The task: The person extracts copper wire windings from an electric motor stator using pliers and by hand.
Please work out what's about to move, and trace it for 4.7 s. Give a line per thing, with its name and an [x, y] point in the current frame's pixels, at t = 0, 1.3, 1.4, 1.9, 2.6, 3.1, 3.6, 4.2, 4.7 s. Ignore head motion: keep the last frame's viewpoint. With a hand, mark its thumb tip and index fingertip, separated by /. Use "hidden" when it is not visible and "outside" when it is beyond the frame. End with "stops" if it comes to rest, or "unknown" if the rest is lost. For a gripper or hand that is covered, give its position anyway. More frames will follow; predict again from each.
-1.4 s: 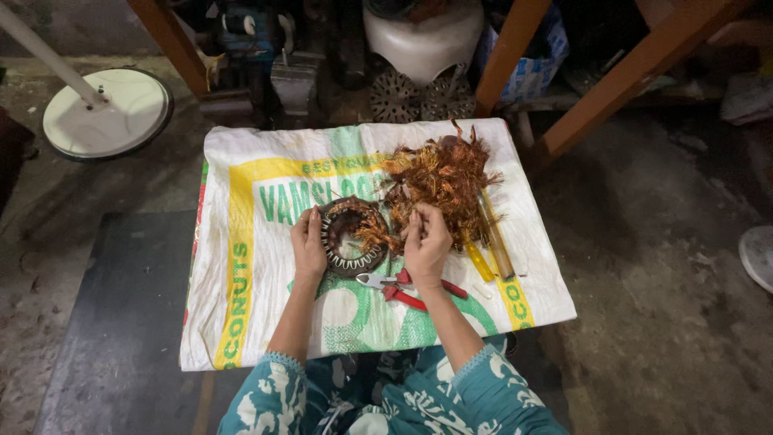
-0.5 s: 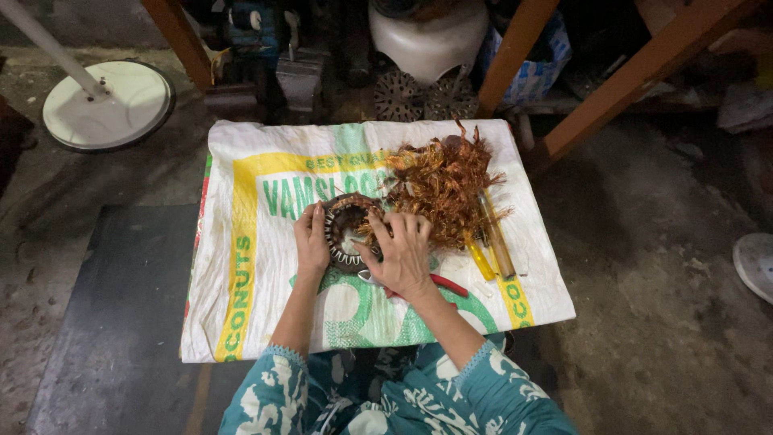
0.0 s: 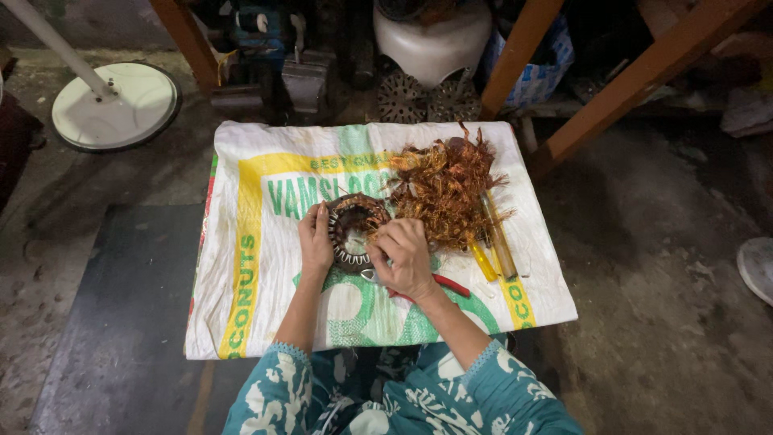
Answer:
right hand: [364, 249]/[376, 247] [392, 240]/[382, 229] [390, 243]/[382, 231] [391, 237]/[395, 231] [388, 248]/[383, 226] [378, 239]/[371, 223] [402, 230]/[399, 234] [412, 221]/[414, 223] [402, 256]/[402, 252]

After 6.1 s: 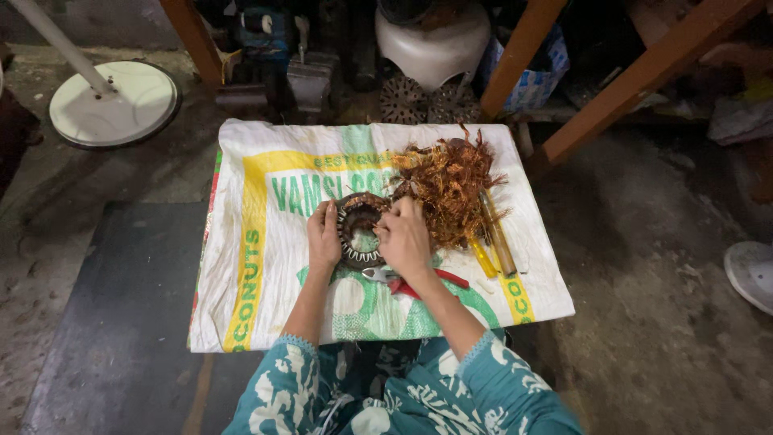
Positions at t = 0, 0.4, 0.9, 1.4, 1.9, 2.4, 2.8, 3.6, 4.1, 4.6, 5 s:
right hand: [383, 231]/[385, 230] [386, 234]/[391, 233] [369, 220]/[379, 221] [419, 215]/[410, 223] [381, 210]/[399, 229] [367, 234]/[372, 227] [377, 213]/[388, 237] [404, 213]/[411, 222] [363, 227]/[371, 217] [362, 236]/[370, 239] [399, 217]/[393, 229]

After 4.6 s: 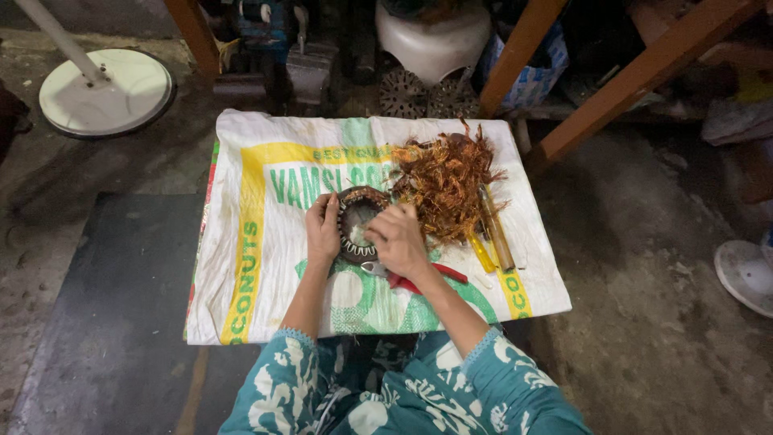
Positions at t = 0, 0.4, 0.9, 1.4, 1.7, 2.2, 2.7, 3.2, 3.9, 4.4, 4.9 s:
ring-shaped motor stator with copper windings: [362, 222] [365, 222] [373, 204] [390, 205] [398, 208] [395, 205] [385, 205] [378, 203] [385, 203] stops
left hand: [334, 197]/[342, 200] [334, 198]/[340, 198] [380, 166]/[369, 166] [398, 176]/[376, 176] [404, 175]/[382, 185] [403, 172]/[382, 182] [393, 168]/[373, 181] [386, 164]/[368, 181] [393, 164]/[373, 178] [390, 164]/[370, 178] [398, 170]/[377, 179]
right hand: [363, 231]/[370, 234] [401, 212]/[394, 225] [397, 209]/[389, 220] [402, 215]/[395, 225] [414, 206]/[408, 226] [398, 233]/[394, 246] [444, 190]/[440, 210] [392, 226]/[390, 213] [384, 216]/[382, 204] [389, 198]/[386, 207] [432, 186]/[430, 192]

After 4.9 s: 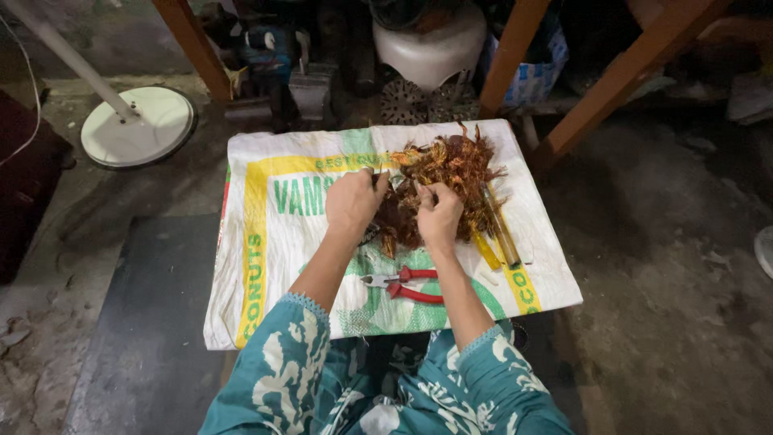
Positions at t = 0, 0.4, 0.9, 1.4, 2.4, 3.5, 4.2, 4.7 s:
red-handled cutting pliers: [403, 283] [403, 283] [403, 283] [403, 283] [402, 284] [415, 213] [400, 231] [407, 232]
left hand: [387, 174]/[368, 184] [387, 169]/[368, 185] [391, 172]/[373, 186] [391, 174]/[374, 187] [386, 169]/[366, 181] [391, 167]/[372, 179] [403, 175]/[381, 182] [408, 185]/[391, 182]
right hand: [422, 188]/[421, 193] [407, 210]/[417, 193] [382, 223]/[387, 219] [372, 223]/[382, 216] [395, 308]/[404, 276] [411, 235]/[421, 222] [415, 245]/[416, 237] [424, 250]/[421, 247]

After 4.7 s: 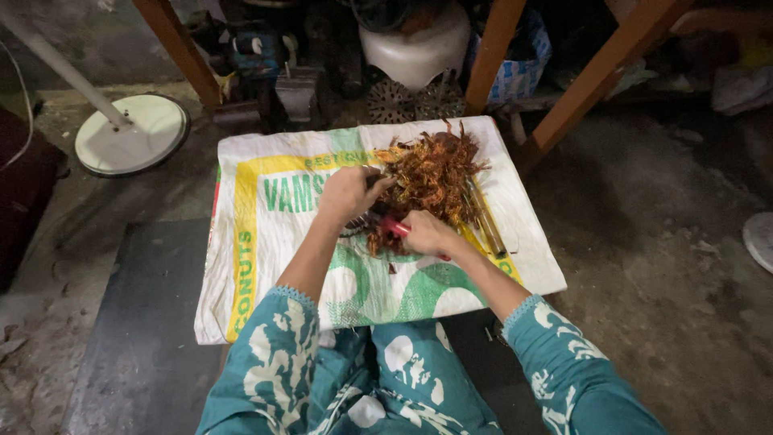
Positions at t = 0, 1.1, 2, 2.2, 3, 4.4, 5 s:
red-handled cutting pliers: [396, 228] [400, 225] [386, 228] [388, 228] [394, 228] [404, 223] [407, 213]
right hand: [412, 245]/[410, 242] [402, 248]/[413, 236] [391, 245]/[395, 237] [404, 247]/[406, 235] [408, 250]/[417, 246] [405, 248]/[409, 227] [409, 230]/[389, 219]

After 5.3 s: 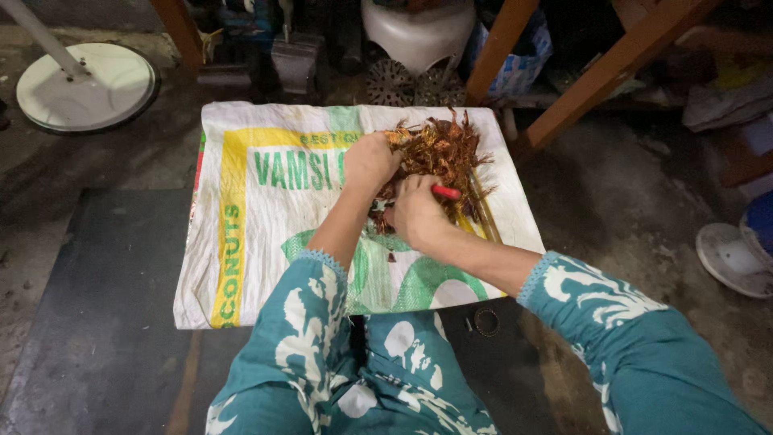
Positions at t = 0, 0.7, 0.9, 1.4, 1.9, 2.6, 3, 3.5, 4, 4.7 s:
ring-shaped motor stator with copper windings: [384, 186] [360, 179] [354, 177] [348, 181] [365, 185] [371, 188] [373, 187] [354, 187] [355, 183] [368, 180]
red-handled cutting pliers: [413, 201] [411, 201] [411, 202] [407, 205] [417, 202] [407, 186] [409, 202] [409, 216] [419, 212] [408, 208]
left hand: [400, 154]/[381, 150] [385, 149]/[377, 146] [376, 147]/[372, 143] [364, 141]/[352, 144] [380, 146]/[361, 159] [385, 148]/[368, 164] [389, 149]/[367, 163] [376, 154]/[361, 156] [369, 141]/[352, 153] [384, 144]/[363, 154]
right hand: [409, 217]/[412, 208] [436, 219]/[431, 215] [433, 216]/[427, 208] [429, 220]/[423, 209] [425, 249]/[437, 210] [411, 222]/[409, 207] [404, 217]/[409, 212] [430, 239]/[424, 221] [435, 235]/[434, 235] [421, 230]/[427, 219]

